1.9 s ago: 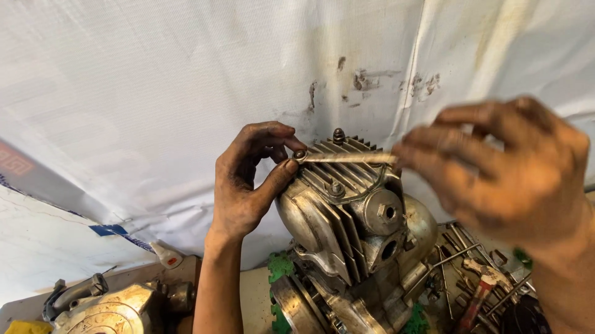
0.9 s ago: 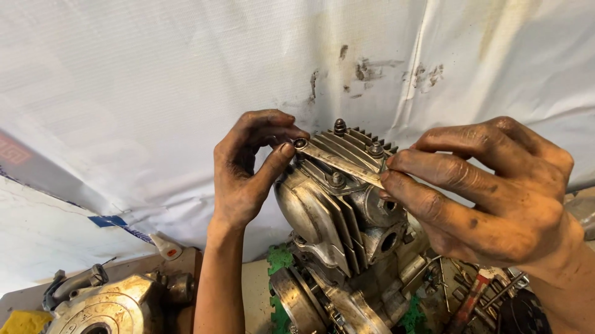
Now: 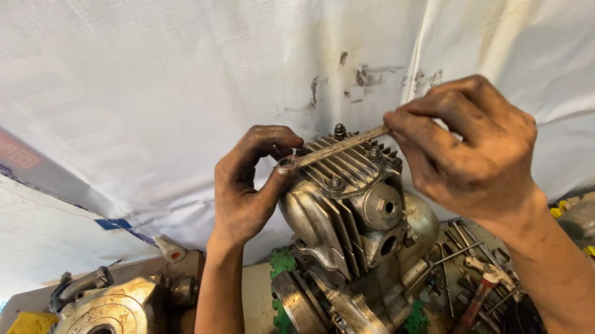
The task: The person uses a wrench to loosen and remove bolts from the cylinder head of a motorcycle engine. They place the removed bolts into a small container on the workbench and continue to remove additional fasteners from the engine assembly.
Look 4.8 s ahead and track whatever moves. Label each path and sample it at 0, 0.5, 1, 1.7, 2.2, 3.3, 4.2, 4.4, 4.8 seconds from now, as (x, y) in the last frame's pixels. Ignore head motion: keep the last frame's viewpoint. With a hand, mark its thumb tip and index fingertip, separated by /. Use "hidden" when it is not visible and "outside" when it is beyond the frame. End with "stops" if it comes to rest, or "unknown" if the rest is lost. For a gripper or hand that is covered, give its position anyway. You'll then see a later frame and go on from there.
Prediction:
steel combination wrench: (363, 138) (428, 116) (384, 104) (383, 127) (374, 221) outside outside outside outside
domed metal cap nut: (299, 151) (298, 150) (303, 152) (290, 152) (279, 209) outside hidden hidden hidden
left hand: (293, 161)/(294, 144) (291, 153)/(292, 134) (298, 154)/(306, 146) (290, 162)/(291, 144) (285, 225)/(275, 204) outside outside outside (303, 283)/(299, 274)
right hand: (388, 123)/(394, 117) (454, 119)/(467, 110) (383, 113)/(385, 104) (389, 135)/(386, 128) (387, 229)/(381, 209) outside outside outside outside

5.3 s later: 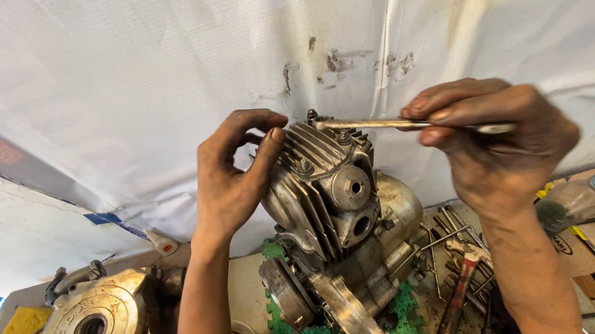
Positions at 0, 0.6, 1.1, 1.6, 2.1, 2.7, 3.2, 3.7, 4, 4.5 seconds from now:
steel combination wrench: (409, 124) (371, 111) (365, 86) (331, 131) (361, 94) (339, 127) (361, 98) (354, 121) (342, 129) (369, 89)
left hand: (280, 134)/(280, 119) (285, 134)/(302, 110) (285, 136)/(305, 113) (287, 135)/(306, 112) (285, 139)/(306, 114) (288, 135)/(307, 111) (287, 139)/(306, 118) (287, 139)/(307, 111) (290, 137)/(309, 112) (293, 138)/(311, 110)
right hand: (431, 125)/(448, 115) (393, 125)/(397, 113) (383, 75)/(387, 70) (356, 146)/(351, 147) (379, 84)/(383, 83) (353, 149)/(356, 138) (377, 91)/(385, 81) (377, 125)/(377, 128) (355, 148)/(360, 136) (382, 83)/(388, 76)

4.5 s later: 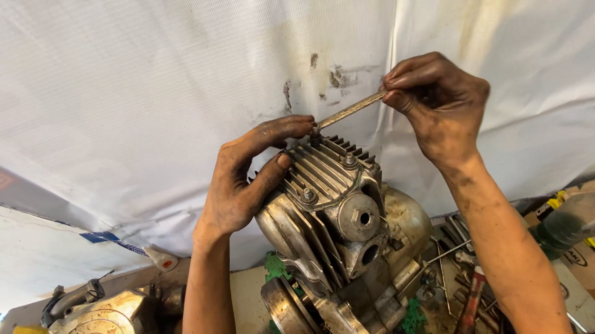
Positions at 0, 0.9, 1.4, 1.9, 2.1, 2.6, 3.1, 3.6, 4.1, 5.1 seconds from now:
steel combination wrench: (370, 100) (367, 114) (377, 118) (336, 147) (326, 152) (358, 108) (367, 122) (333, 150) (349, 109) (355, 146)
right hand: (385, 93)/(391, 86) (382, 106)/(385, 102) (396, 106)/(407, 101) (357, 174)/(351, 148) (347, 189)/(334, 154) (367, 108)/(374, 99) (373, 124)/(386, 108) (342, 168)/(347, 153) (356, 108)/(363, 99) (361, 165)/(369, 155)

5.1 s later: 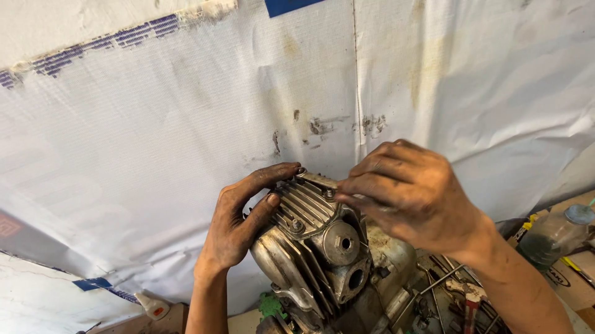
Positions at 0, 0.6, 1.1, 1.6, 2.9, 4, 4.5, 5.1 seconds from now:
steel combination wrench: (333, 185) (331, 152) (323, 188) (330, 153) (336, 170) (316, 193) (326, 151) (305, 198)
domed metal cap nut: (301, 171) (301, 171) (296, 173) (302, 172) (292, 176) (290, 174) (299, 171) (287, 175)
left hand: (278, 197)/(293, 170) (277, 198)/(294, 171) (274, 199)/(290, 173) (281, 203)/(292, 172) (288, 184)/(286, 175) (289, 174)/(289, 158) (295, 176)/(289, 156) (287, 175)/(289, 156)
right hand: (339, 201)/(346, 192) (341, 155)/(342, 148) (331, 202)/(333, 190) (339, 154)/(341, 146) (349, 175)/(352, 169) (328, 211)/(323, 189) (333, 148)/(335, 141) (317, 210)/(311, 183)

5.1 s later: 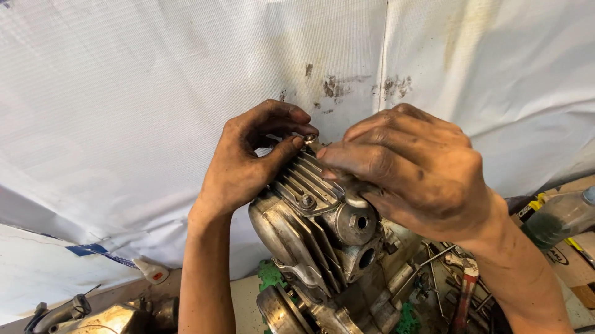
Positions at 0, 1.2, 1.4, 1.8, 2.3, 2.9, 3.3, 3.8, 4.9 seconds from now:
steel combination wrench: (330, 169) (327, 167) (341, 161) (342, 124) (330, 131) (209, 129) (256, 142) (241, 145) (306, 210)
left hand: (302, 142)/(306, 121) (301, 140)/(303, 118) (303, 143)/(305, 122) (311, 148)/(309, 129) (293, 150)/(294, 133) (241, 135)/(250, 121) (287, 145)/(291, 145) (290, 146)/(289, 131) (286, 228)/(287, 195)
right hand: (344, 184)/(338, 150) (338, 183)/(329, 150) (355, 188)/(348, 165) (353, 126)/(355, 113) (344, 126)/(349, 118) (307, 140)/(308, 123) (315, 147)/(305, 132) (315, 139)/(307, 124) (342, 226)/(345, 191)

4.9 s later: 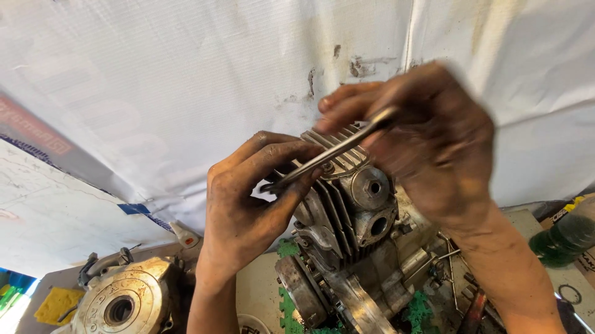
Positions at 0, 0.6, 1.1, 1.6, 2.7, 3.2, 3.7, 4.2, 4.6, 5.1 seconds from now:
steel combination wrench: (330, 153) (370, 182) outside hidden outside outside outside (434, 203) (427, 132) (421, 128)
left hand: (309, 178)/(314, 147) (310, 193)/(312, 169) outside/(282, 325) outside outside outside (320, 310)/(314, 294) (324, 206)/(322, 198) (321, 172)/(321, 163) (313, 172)/(315, 163)
right hand: (361, 155)/(366, 126) (323, 189)/(316, 165) outside/(315, 313) outside outside outside/(260, 320) outside/(359, 301) (443, 210)/(428, 188) (396, 147)/(391, 143) (386, 148)/(385, 139)

